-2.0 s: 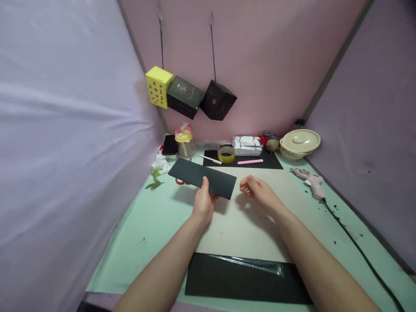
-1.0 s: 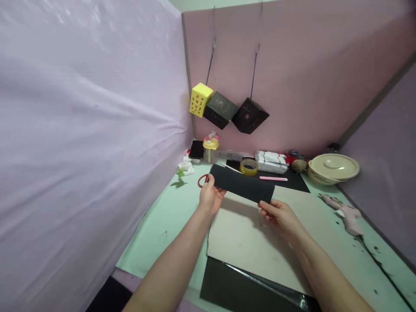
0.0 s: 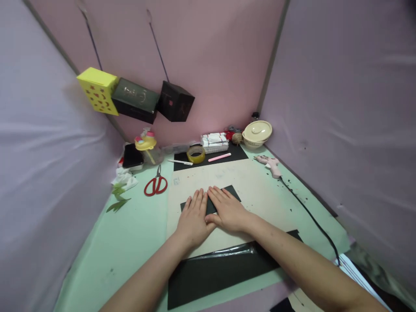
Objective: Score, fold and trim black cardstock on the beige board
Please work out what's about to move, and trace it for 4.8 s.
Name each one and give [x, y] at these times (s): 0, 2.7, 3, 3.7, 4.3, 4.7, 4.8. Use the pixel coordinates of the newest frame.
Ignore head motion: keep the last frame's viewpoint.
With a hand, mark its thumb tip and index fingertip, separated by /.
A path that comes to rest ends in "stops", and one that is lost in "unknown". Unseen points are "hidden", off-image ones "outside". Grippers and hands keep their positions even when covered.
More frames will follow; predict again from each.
left hand: [214, 218]/[207, 193] [207, 221]/[198, 197] [204, 213]/[202, 205] [200, 200]/[200, 192] [223, 227]/[205, 194] [208, 209]/[194, 193] [207, 207]/[196, 194]

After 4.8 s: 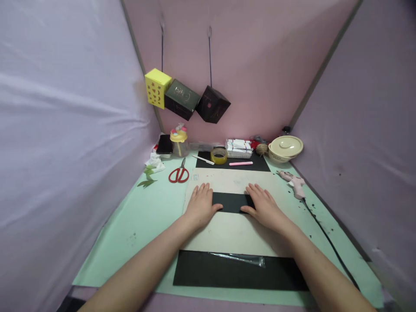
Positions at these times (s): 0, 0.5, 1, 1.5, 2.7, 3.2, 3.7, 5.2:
creased black cardstock: [231, 202] [229, 179] [222, 192] [221, 193] [238, 176] [226, 179] [223, 178] [223, 193]
left hand: [221, 206]/[213, 191] [211, 189]/[202, 173] [208, 184]/[210, 181] [202, 179]/[213, 182] [212, 187]/[204, 177] [214, 191]/[191, 173] [193, 180]/[196, 175] [212, 208]/[211, 189]
right hand: [242, 206]/[244, 190] [249, 191]/[246, 191] [245, 199]/[243, 203] [231, 205]/[230, 189] [257, 184]/[256, 187] [244, 200]/[242, 203] [247, 186]/[247, 183] [240, 211]/[243, 185]

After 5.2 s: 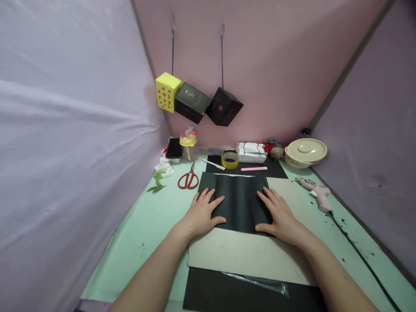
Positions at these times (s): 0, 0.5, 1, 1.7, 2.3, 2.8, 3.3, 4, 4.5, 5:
creased black cardstock: [236, 202] [235, 207] [231, 207] [220, 207] [226, 208] [226, 208] [224, 204] [227, 209] [235, 210] [226, 205]
white pen: [214, 165] [214, 165] [214, 165] [205, 164] [245, 173] [294, 184] [292, 270] [245, 279] [297, 217] [276, 217]
clear plastic ruler: hidden hidden hidden hidden hidden [267, 168] [270, 225] [248, 235] [248, 233] [249, 238]
left hand: [224, 219]/[223, 197] [220, 211]/[214, 192] [250, 240]/[252, 218] [257, 268]/[258, 230] [258, 269]/[257, 231] [257, 269]/[257, 231] [250, 243]/[249, 225] [244, 229]/[249, 223] [246, 226]/[250, 222] [248, 231]/[247, 223]
right hand: [256, 224]/[258, 194] [256, 230]/[258, 196] [253, 214]/[251, 201] [200, 168]/[203, 163] [260, 160]/[260, 156] [276, 173]/[275, 178] [292, 250]/[282, 239] [249, 269]/[243, 250] [282, 216]/[281, 218] [269, 224]/[266, 219]

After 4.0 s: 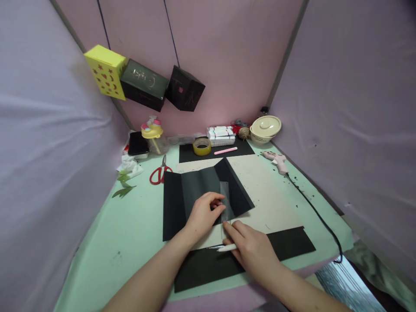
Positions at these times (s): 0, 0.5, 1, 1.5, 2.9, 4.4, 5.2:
creased black cardstock: [203, 192] [211, 191] [202, 189] [196, 195] [198, 194] [194, 192] [191, 196]
white pen: [228, 248] [263, 185] [248, 189] [239, 189] [246, 190] [262, 267] [228, 184]
clear plastic ruler: [226, 211] [225, 209] [227, 212] [235, 229] [242, 233] [240, 232] [239, 228]
left hand: [222, 206]/[225, 200] [222, 203]/[225, 199] [225, 207]/[224, 200] [232, 221]/[232, 207] [233, 222]/[229, 199] [233, 214]/[234, 198] [234, 220]/[233, 201]
right hand: [230, 238]/[223, 225] [252, 186]/[252, 189] [243, 196]/[240, 193] [239, 198]/[237, 196] [242, 195]/[240, 190] [257, 249]/[241, 241] [229, 183]/[220, 180]

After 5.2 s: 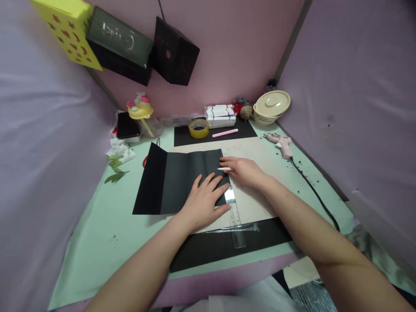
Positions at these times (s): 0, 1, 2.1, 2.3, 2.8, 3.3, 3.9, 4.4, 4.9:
left hand: [229, 206]/[230, 187] [229, 203]/[231, 189] [233, 212]/[235, 196] unknown

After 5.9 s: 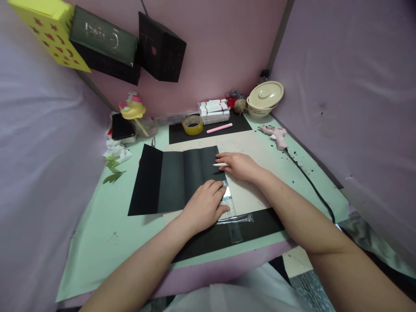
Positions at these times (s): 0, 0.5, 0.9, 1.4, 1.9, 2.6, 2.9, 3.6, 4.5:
white pen: [221, 165] [221, 164] [221, 165] [232, 146] [255, 148] [244, 161] [242, 162] [240, 163] [235, 173]
right hand: [221, 167]/[214, 162] [221, 167]/[214, 162] [221, 166]/[214, 163] [237, 155]/[228, 132] [245, 149]/[239, 151] [229, 166]/[235, 171] [227, 167]/[234, 173] [226, 169]/[233, 175] [226, 166]/[223, 164]

